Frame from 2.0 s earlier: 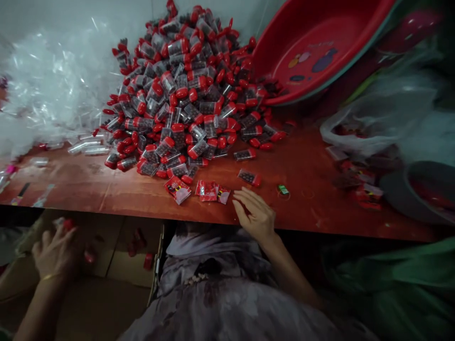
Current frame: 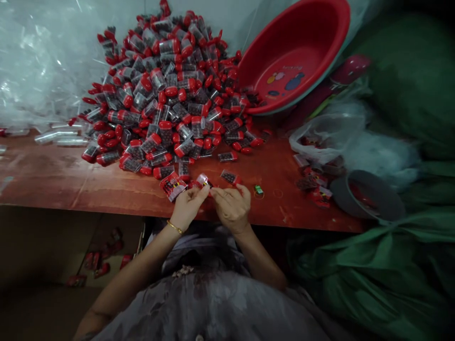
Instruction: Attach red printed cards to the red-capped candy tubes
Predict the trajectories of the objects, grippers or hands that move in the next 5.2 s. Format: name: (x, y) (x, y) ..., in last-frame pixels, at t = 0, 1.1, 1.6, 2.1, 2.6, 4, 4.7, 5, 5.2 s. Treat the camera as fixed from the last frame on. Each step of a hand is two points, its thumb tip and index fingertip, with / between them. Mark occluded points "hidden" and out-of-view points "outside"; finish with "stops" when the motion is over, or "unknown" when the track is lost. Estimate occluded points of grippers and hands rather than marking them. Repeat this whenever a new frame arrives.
red-capped candy tube: (230, 177) (230, 177) (230, 177) (233, 190) (235, 178) (216, 211) (214, 199) (216, 195) (218, 192)
red printed card: (203, 183) (211, 204) (203, 196) (198, 194) (199, 196) (191, 193) (202, 193) (205, 190) (207, 185)
left hand: (208, 187)/(209, 196) (208, 207)/(205, 211) (207, 197)/(207, 195) (204, 190)/(199, 193) (208, 195)/(204, 197) (200, 186)/(197, 188) (203, 191)/(203, 192) (204, 189)/(204, 192) (208, 187)/(208, 191)
right hand: (215, 196)/(208, 193) (212, 208)/(210, 209) (212, 196)/(206, 200) (246, 188)/(233, 179) (234, 183)/(237, 181) (219, 214)/(218, 213) (212, 202)/(210, 199) (215, 199)/(211, 195) (216, 197)/(213, 192)

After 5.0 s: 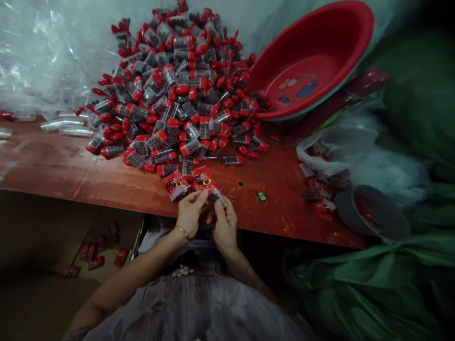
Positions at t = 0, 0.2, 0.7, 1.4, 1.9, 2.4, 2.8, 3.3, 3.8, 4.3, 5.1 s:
red-capped candy tube: (220, 198) (221, 195) (214, 191) (203, 196) (201, 204) (90, 175) stops
red printed card: (208, 191) (212, 188) (207, 181) (200, 195) (199, 201) (91, 173) stops
red-capped candy tube: (232, 160) (232, 160) (232, 160) (232, 160) (232, 160) (229, 168) (230, 183) (235, 185) stops
red printed card: hidden hidden hidden hidden hidden hidden hidden hidden hidden (211, 164) (211, 181)
left hand: (208, 191)/(207, 194) (213, 189)/(211, 193) (206, 175)/(208, 185) (204, 184)/(210, 188) (202, 192)/(207, 203) (139, 173)/(144, 170) (178, 187)/(177, 180) (179, 186)/(171, 169) (197, 178)/(193, 165) (201, 168)/(203, 164) (206, 178)/(206, 185)
right hand: (218, 201)/(214, 197) (219, 199)/(216, 194) (211, 194)/(206, 194) (200, 200)/(196, 205) (194, 202)/(200, 214) (225, 172)/(225, 168) (202, 189)/(204, 185) (194, 178)/(194, 183) (210, 169)/(208, 174) (218, 166)/(214, 179) (218, 178)/(213, 184)

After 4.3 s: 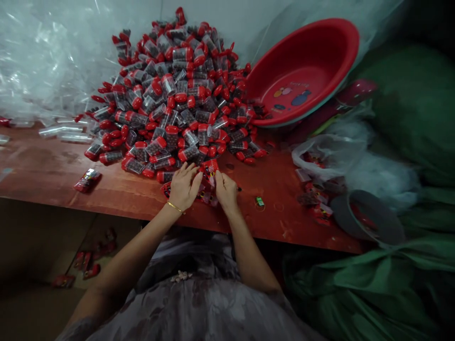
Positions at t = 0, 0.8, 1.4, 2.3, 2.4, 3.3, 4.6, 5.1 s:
red-capped candy tube: (234, 191) (234, 191) (236, 191) (213, 228) (213, 224) (217, 221) (218, 214) (217, 214)
red printed card: (210, 170) (210, 187) (207, 213) (192, 212) (191, 208) (194, 202) (195, 198) (197, 198)
left hand: (201, 174)/(202, 170) (206, 184)/(205, 191) (213, 208)/(210, 212) (198, 205)/(196, 211) (196, 204)/(194, 208) (204, 205)/(197, 204) (201, 194)/(196, 197) (205, 196)/(202, 205)
right hand: (217, 171)/(213, 185) (217, 184)/(212, 190) (231, 191)/(241, 194) (210, 228)/(210, 224) (209, 224)/(209, 221) (211, 219)/(210, 219) (224, 219)/(217, 208) (220, 222)/(215, 211)

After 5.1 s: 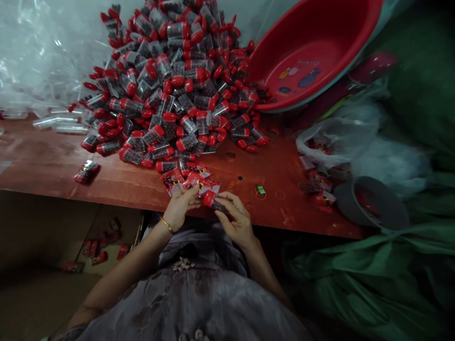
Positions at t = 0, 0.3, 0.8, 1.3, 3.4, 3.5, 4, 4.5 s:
red-capped candy tube: (215, 203) (219, 204) (227, 210) (221, 212) hidden (124, 211) (119, 212) hidden
red printed card: (196, 188) (195, 185) (204, 188) (203, 189) (112, 200) (107, 203) (112, 212) hidden
left hand: (204, 184)/(201, 195) (203, 183)/(197, 185) (207, 184)/(205, 184) (208, 187)/(207, 191) (117, 202)/(136, 208) (107, 204)/(130, 207) (114, 211)/(132, 209) (92, 238)/(83, 233)
right hand: (219, 211)/(214, 199) (222, 212)/(219, 199) (228, 218)/(229, 202) (223, 220)/(220, 204) unknown

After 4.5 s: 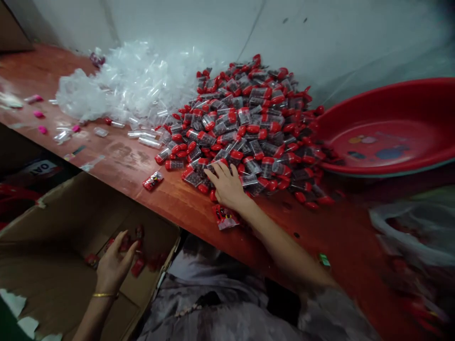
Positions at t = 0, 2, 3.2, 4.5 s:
red-capped candy tube: (153, 181) (153, 181) (151, 181) (163, 179)
red printed card: (155, 179) (155, 179) (153, 179) (166, 178)
crumpled white tissue: hidden hidden (179, 207) (192, 205)
left hand: (138, 241)/(130, 232) (220, 176)/(213, 162) (156, 184)/(146, 177) (191, 207)/(186, 201)
right hand: (216, 187)/(207, 170) (230, 165)/(229, 169) (182, 208)/(184, 206) (257, 254)/(252, 251)

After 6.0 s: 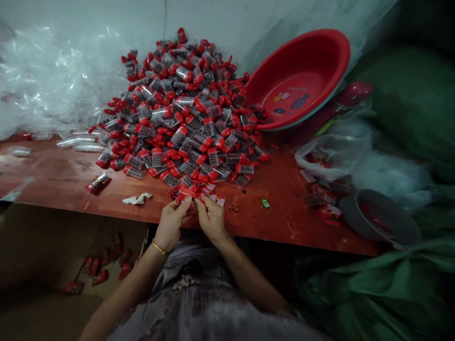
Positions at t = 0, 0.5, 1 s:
red printed card: (193, 194) (192, 190) (211, 203)
red-capped candy tube: (220, 173) (214, 173) (245, 211)
left hand: (194, 199)/(193, 200) (191, 185)/(187, 191) (211, 199)/(203, 207)
right hand: (196, 201)/(192, 208) (213, 176)/(206, 166) (250, 208)/(243, 202)

